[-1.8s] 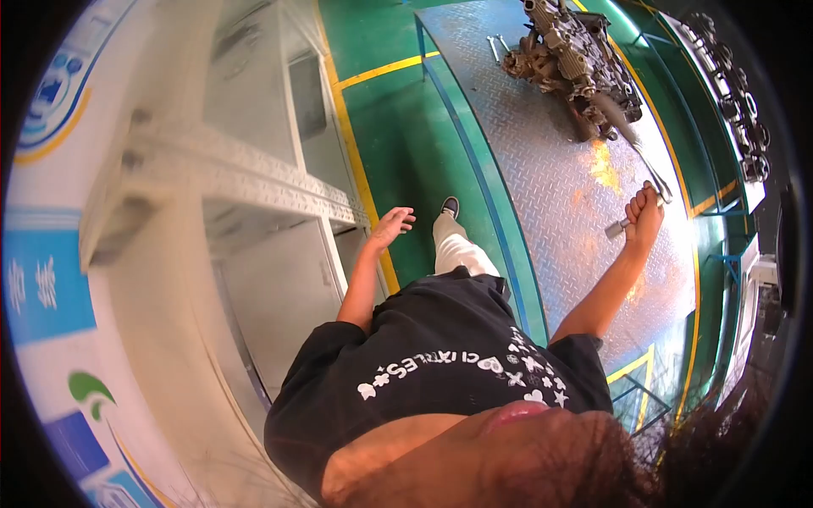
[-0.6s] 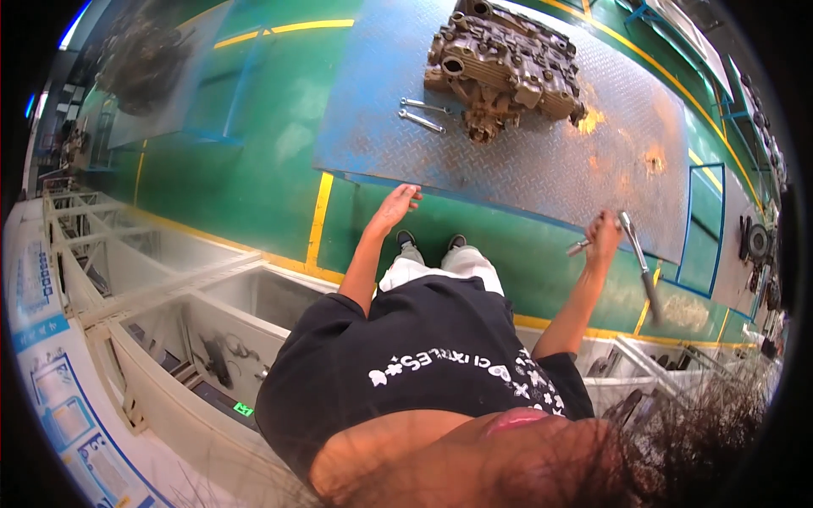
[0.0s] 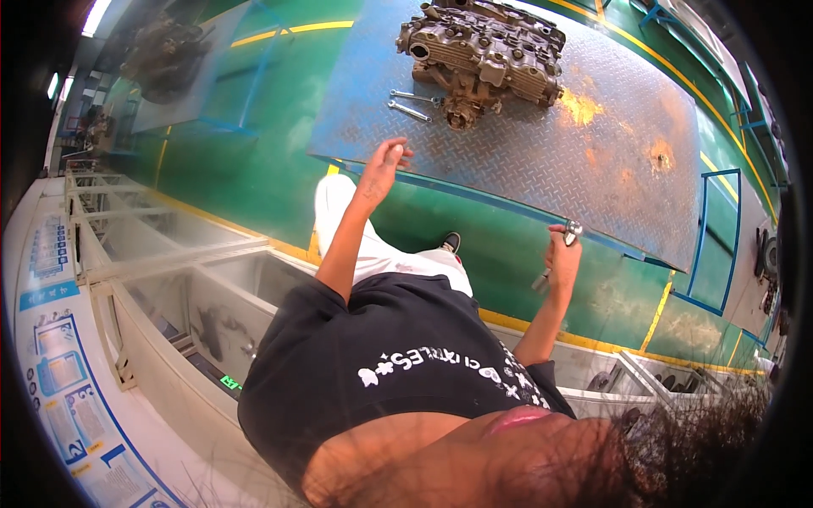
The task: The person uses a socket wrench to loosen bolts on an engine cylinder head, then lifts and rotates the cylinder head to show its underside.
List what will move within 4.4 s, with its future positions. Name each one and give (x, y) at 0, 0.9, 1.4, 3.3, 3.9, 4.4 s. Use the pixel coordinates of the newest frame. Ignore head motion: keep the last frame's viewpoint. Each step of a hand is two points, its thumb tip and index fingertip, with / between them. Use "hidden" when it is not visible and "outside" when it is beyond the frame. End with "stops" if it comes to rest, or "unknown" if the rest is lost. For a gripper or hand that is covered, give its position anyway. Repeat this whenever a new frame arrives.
ratchet socket wrench with dark grip: (569, 237) (576, 180) (593, 108) (545, 64) (551, 69) (534, 57)
left hand: (399, 148)/(405, 143) (572, 121)/(580, 135) (579, 86)/(586, 66) (486, 9)/(498, 10) (485, 7)/(498, 7) (531, 84)/(548, 74)
right hand: (556, 231)/(553, 226) (559, 213)/(576, 187) (587, 125)/(577, 124) (545, 52)/(533, 72) (558, 57)/(544, 73) (525, 51)/(520, 57)

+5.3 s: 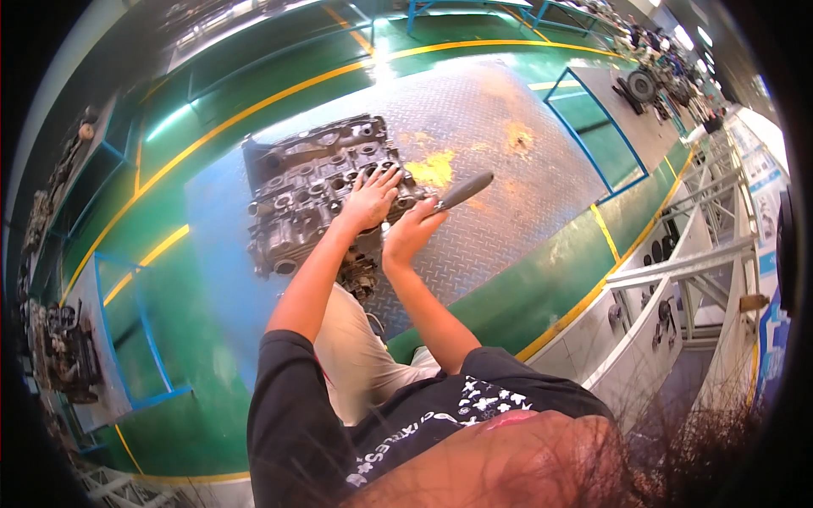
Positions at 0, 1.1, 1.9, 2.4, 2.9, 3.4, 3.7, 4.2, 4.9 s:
ratchet socket wrench with dark grip: (434, 208) (384, 217) (383, 229) (379, 219) (395, 209) (349, 234) (419, 207) (436, 215) (360, 231)
left hand: (392, 194)/(398, 173) (387, 200)/(391, 178) (393, 203)/(397, 189) (382, 203)/(389, 186) (380, 206)/(389, 181) (383, 202)/(391, 180) (384, 203)/(391, 184) (396, 204)/(399, 185) (388, 207)/(390, 183)
right hand: (428, 200)/(428, 199) (381, 223)/(380, 215) (378, 234)/(385, 222) (375, 225)/(381, 217) (384, 213)/(385, 210) (358, 233)/(358, 222) (397, 204)/(397, 201) (424, 217)/(417, 210) (368, 230)/(368, 216)

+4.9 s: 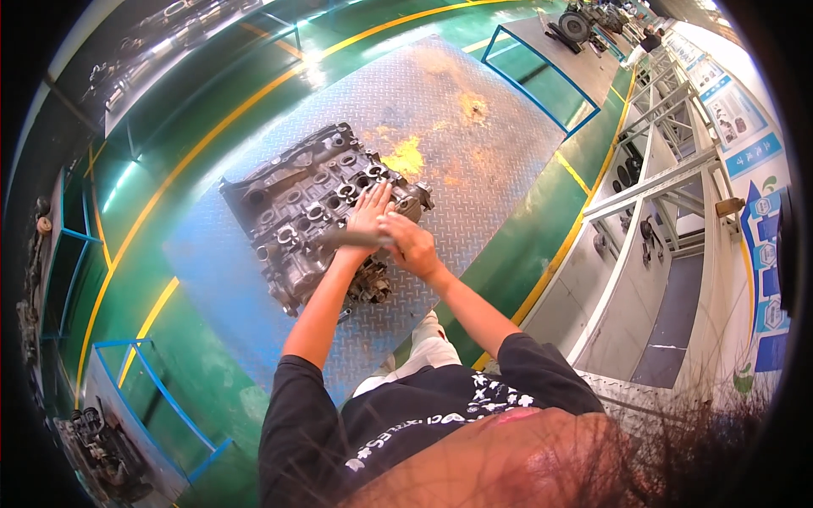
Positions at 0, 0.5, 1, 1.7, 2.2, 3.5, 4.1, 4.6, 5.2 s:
ratchet socket wrench with dark grip: (381, 240) (385, 231) (387, 230) (451, 203) (444, 204) (449, 202) (383, 251) (379, 250) (448, 192)
left hand: (392, 208)/(387, 185) (321, 240)/(300, 223) (326, 248)/(303, 233) (332, 240)/(310, 227) stops
right hand: (388, 237)/(385, 225) (392, 229)/(388, 217) (398, 233)/(392, 221) (446, 209)/(437, 203) (434, 204)/(427, 196) (443, 200)/(432, 193) (397, 237)/(381, 231) (392, 237)/(380, 230) (438, 194)/(429, 189)

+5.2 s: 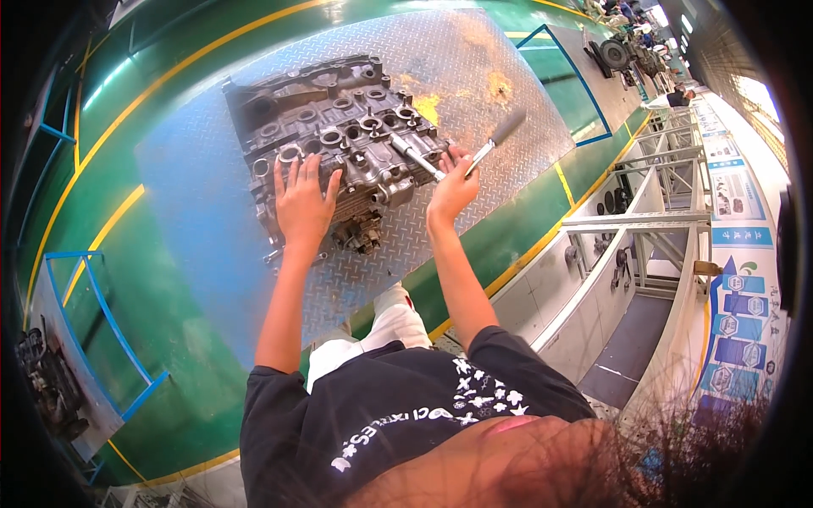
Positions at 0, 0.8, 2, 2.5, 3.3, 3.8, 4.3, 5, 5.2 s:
ratchet socket wrench with dark grip: (478, 157) (432, 175) (451, 177) (436, 172) (473, 161) (464, 162) (389, 184) (448, 170) (467, 174)
right hand: (468, 156)/(458, 148) (431, 172)/(432, 155) (450, 170)/(446, 161) (430, 170)/(435, 156) (461, 158)/(454, 148) (445, 166)/(444, 157) (405, 182)/(400, 170) (437, 172)/(438, 165) (459, 171)/(444, 165)

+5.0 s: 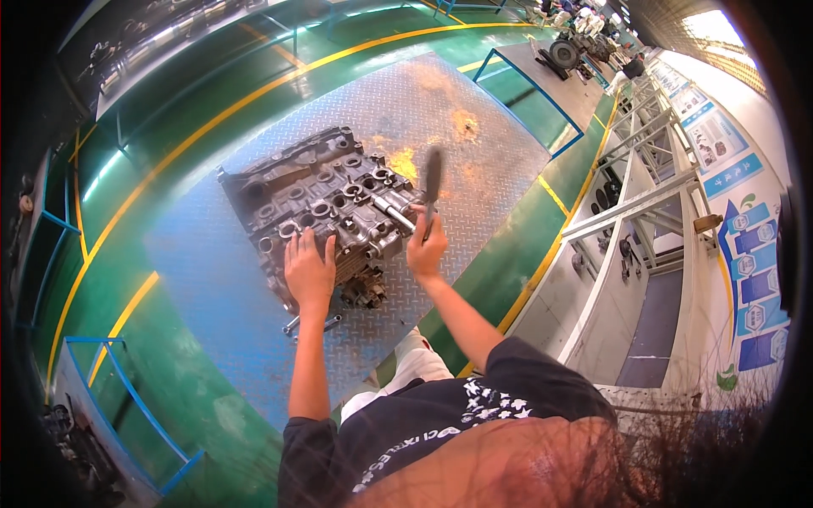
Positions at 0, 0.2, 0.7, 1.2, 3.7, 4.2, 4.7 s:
ratchet socket wrench with dark grip: (428, 216) (445, 215) (428, 207) (382, 259) (422, 230) (394, 299) (383, 277)
right hand: (419, 220)/(419, 214) (437, 215)/(424, 212) (412, 211)/(410, 204) (397, 241)/(398, 231) (404, 224)/(409, 226) (386, 292)/(394, 290) (381, 270)/(385, 264)

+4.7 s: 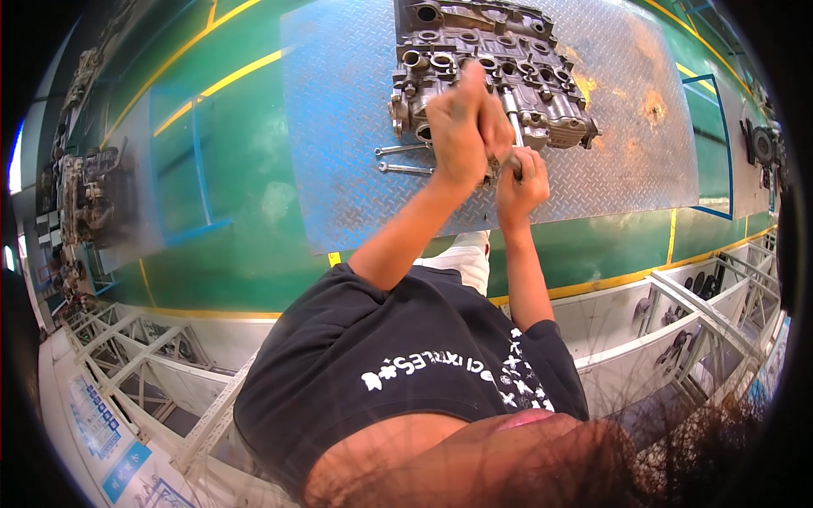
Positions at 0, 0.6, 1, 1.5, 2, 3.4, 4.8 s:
ratchet socket wrench with dark grip: (512, 157) (530, 118) (475, 126) (508, 127) (516, 112) (514, 131) (501, 121)
left hand: (465, 66)/(476, 141) outside/(518, 40) (376, 46)/(393, 82) (486, 28)/(489, 71) (472, 11)/(498, 42) (461, 99)/(458, 84) (456, 97)/(454, 83)
right hand: (509, 154)/(517, 152) (514, 123)/(523, 125) (476, 140)/(492, 128) (484, 131)/(497, 127) (512, 119)/(521, 111) (513, 127)/(515, 122) (519, 124)/(525, 115)

